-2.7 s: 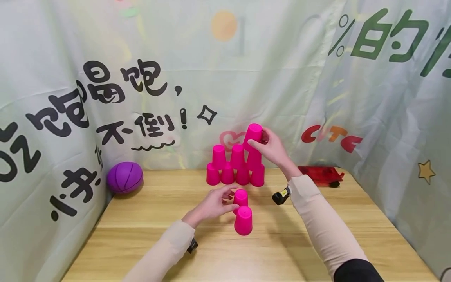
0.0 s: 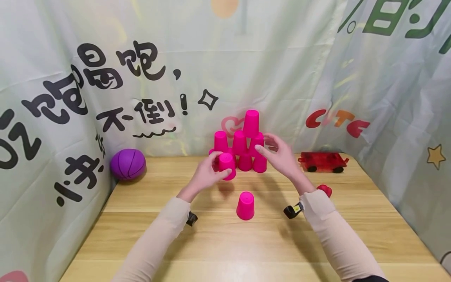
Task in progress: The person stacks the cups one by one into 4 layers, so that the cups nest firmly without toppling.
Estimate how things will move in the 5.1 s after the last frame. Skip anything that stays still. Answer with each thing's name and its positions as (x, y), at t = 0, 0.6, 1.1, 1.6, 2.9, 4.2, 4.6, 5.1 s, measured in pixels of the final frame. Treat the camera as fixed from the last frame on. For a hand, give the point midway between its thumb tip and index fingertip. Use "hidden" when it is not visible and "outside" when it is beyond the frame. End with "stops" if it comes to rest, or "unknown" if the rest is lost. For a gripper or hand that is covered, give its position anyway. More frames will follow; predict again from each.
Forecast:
pink plastic cup: (227, 166) (226, 147) (225, 135) (227, 129) (230, 124) stops
pink plastic cup: (245, 206) (245, 206) (245, 206) (245, 206) (246, 206) (246, 202) (250, 185) (259, 140)
left hand: (232, 164) (231, 143) (230, 132) (232, 125) (235, 119) (220, 133) (222, 133) (224, 134)
right hand: (264, 141) (259, 168) (253, 187) (249, 200) (249, 206) (248, 200) (253, 184) (261, 138)

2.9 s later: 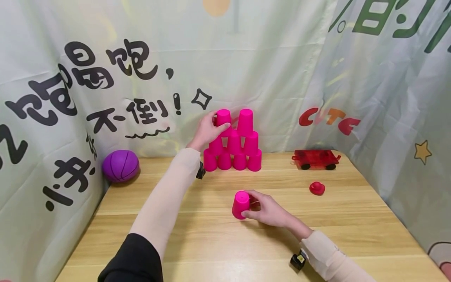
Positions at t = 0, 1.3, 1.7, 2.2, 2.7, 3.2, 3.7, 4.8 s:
pink plastic cup: (241, 205) (241, 200) (246, 184) (254, 139) (242, 112) (238, 101) (236, 100) (235, 99)
left hand: (229, 118) (214, 133) (217, 132) stops
right hand: (245, 205) (244, 199) (248, 183) (255, 137) (244, 110) (243, 96) (240, 95) (238, 94)

